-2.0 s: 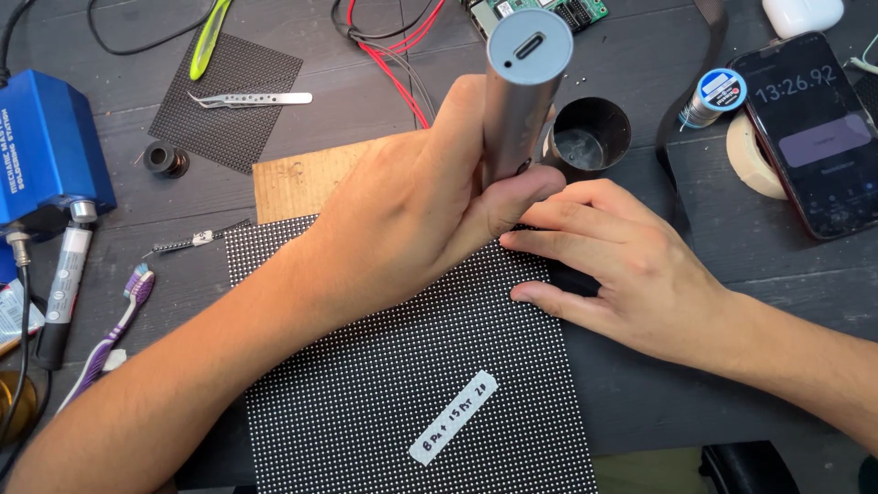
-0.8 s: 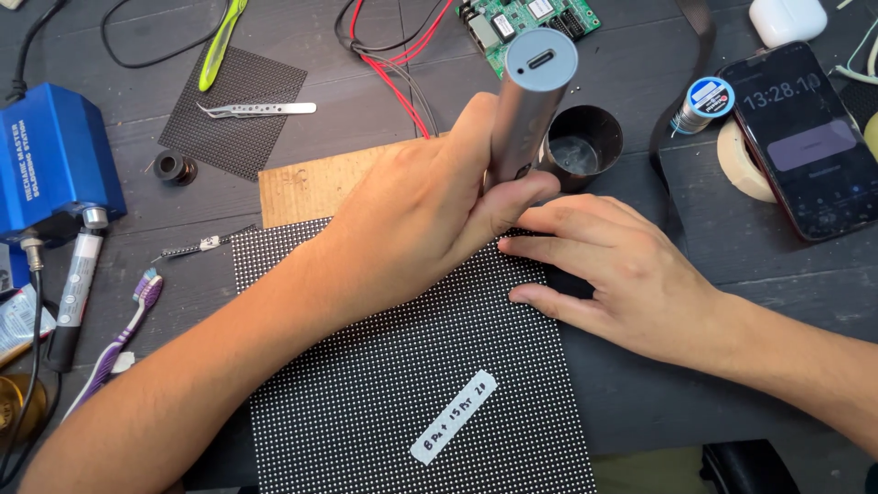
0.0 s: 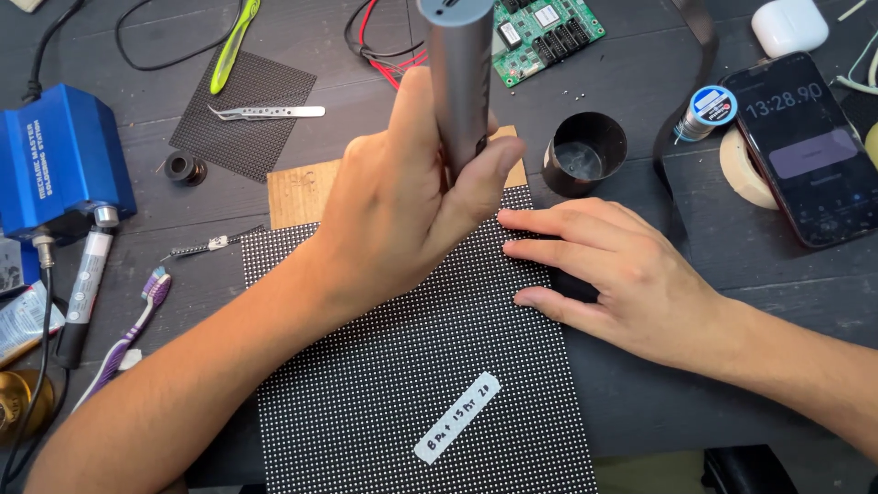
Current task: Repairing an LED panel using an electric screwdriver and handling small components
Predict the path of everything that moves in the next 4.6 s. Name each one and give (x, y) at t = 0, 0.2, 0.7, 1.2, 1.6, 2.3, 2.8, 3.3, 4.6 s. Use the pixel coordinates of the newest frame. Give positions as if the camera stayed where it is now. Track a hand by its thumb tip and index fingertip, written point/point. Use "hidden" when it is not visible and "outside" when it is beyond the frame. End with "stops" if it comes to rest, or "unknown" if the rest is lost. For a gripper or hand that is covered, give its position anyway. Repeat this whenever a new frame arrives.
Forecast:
gray electric screwdriver: (462, 80) (463, 79) (478, 81) (482, 84) (500, 114) (511, 124) (512, 124) (516, 132) (422, 133)
left hand: (509, 151)/(457, 125) (508, 146)/(462, 120) (514, 149)/(465, 126) (515, 149)/(470, 128) (525, 172)/(467, 149) (523, 179)/(474, 148) (523, 177)/(474, 137) (525, 184)/(479, 142) (457, 191)/(420, 157)

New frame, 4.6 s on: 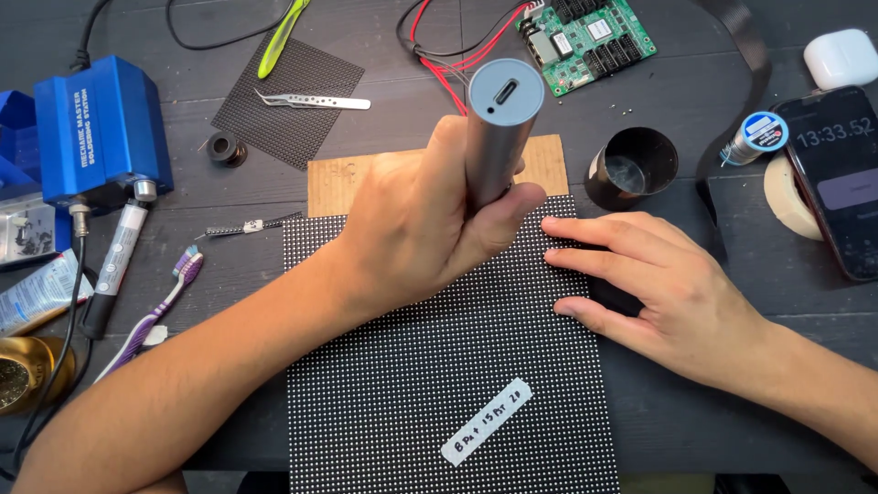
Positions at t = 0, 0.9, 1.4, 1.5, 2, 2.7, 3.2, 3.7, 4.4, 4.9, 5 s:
gray electric screwdriver: (497, 137) (500, 137) (506, 135) (505, 132) (509, 134) (435, 121) (404, 134) (408, 130) (418, 138) (431, 141) (433, 143)
left hand: (526, 197)/(489, 160) (527, 199)/(488, 144) (529, 196)/(479, 169) (529, 194)/(479, 167) (529, 196)/(481, 160) (482, 188)/(453, 156) (448, 192)/(424, 167) (449, 187)/(425, 163) (457, 192)/(429, 167) (466, 194)/(420, 178) (466, 194)/(421, 179)

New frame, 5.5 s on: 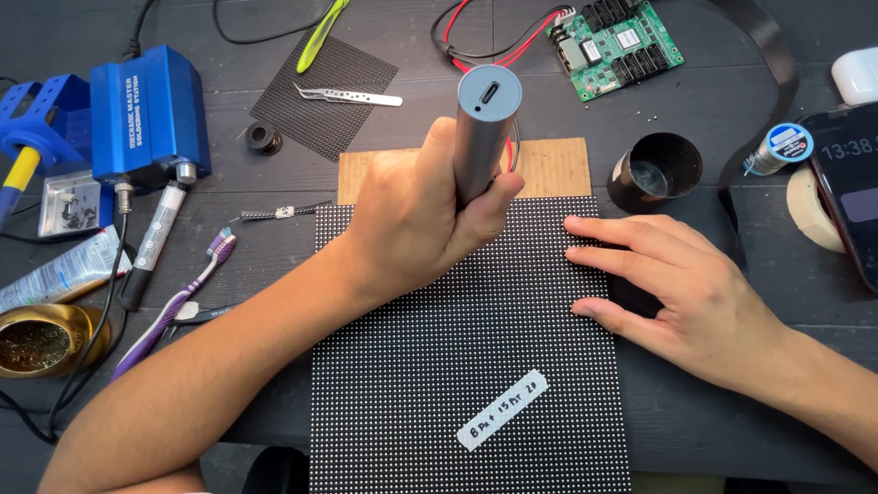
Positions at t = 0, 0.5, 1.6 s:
gray electric screwdriver: (481, 136) (487, 139) (453, 94)
left hand: (510, 187)/(466, 170) (511, 188)/(475, 168) (433, 144)/(420, 98)
right hand: (578, 311)/(568, 253) (580, 312)/(568, 255) (615, 304)/(637, 306)

